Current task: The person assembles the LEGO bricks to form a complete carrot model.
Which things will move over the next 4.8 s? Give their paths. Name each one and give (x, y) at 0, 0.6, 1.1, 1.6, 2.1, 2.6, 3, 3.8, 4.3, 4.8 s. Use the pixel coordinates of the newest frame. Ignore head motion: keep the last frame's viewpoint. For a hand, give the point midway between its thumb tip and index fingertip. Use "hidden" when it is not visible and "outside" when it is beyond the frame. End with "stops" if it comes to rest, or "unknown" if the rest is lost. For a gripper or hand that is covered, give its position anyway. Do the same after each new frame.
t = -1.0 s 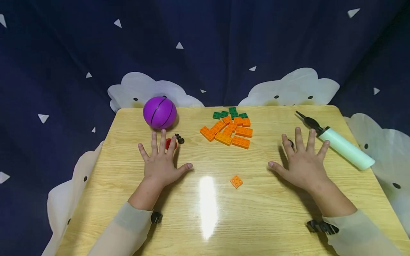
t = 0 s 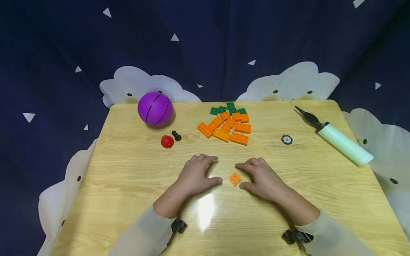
small orange square brick: (235, 179) (233, 174) (231, 167) (232, 161) stops
long orange brick: (239, 139) (239, 139) (239, 139) (239, 139) (239, 139) (239, 139) (239, 139) (241, 141) (238, 145) (232, 152)
left hand: (221, 168) (229, 171) (230, 168) (230, 161) (230, 160) (230, 160) (230, 160) (230, 158) (227, 156) (227, 151)
right hand: (239, 175) (235, 173) (234, 168) (234, 161) (239, 153) (242, 142) (243, 139) (245, 141) (242, 145) (237, 151)

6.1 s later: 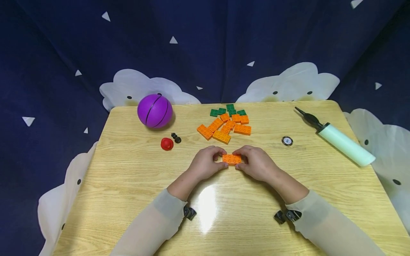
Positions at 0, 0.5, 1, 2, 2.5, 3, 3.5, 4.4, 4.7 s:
long yellow-orange brick: (222, 137) (222, 137) (222, 137) (222, 137) (221, 137) (223, 139) (227, 141) (235, 146) (238, 148)
right hand: (236, 159) (236, 160) (240, 158) (232, 141) (228, 140) (229, 140) (234, 142) (242, 146) (245, 149)

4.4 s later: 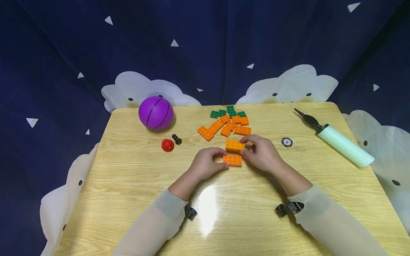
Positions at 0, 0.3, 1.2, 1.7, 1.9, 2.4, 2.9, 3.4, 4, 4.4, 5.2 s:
long yellow-orange brick: (235, 146) (238, 149) (242, 156) stops
left hand: (229, 160) (229, 160) (229, 160) (229, 160) (229, 160) (229, 160) (230, 160) (230, 160) (229, 160) (217, 151) (208, 138)
right hand: (242, 147) (245, 150) (246, 156) stops

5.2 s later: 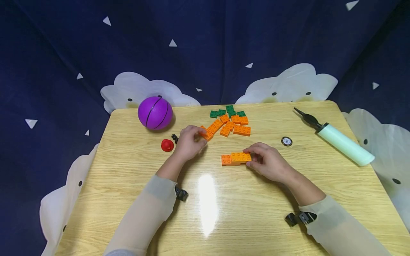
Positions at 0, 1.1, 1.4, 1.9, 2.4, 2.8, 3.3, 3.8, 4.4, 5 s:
long orange brick: (206, 134) (205, 135) (206, 137) (206, 141) (207, 145) (211, 150) (217, 154) stops
left hand: (208, 137) (206, 133) (206, 136) (206, 140) (206, 145) (210, 150) (215, 154) (217, 156) (221, 156) (223, 156)

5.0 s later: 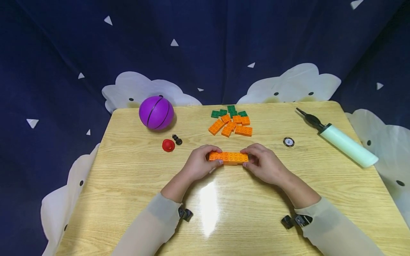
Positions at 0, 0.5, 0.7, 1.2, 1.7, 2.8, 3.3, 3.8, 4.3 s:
small orange square brick: (249, 132) (249, 132) (249, 132) (249, 132) (249, 132) (248, 132) (249, 137) (248, 143) (247, 148)
right hand: (244, 158) (244, 158) (244, 156) (246, 145) (249, 136) (250, 132) (251, 135) (249, 143) (248, 148)

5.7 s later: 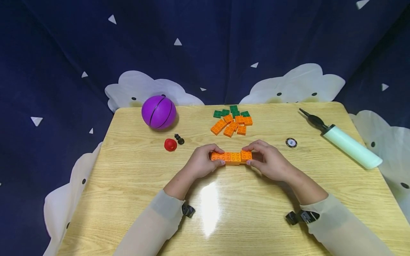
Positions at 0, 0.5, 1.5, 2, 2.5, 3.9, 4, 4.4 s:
right hand: (247, 156) (246, 157) (247, 144) (245, 140) (244, 136) stops

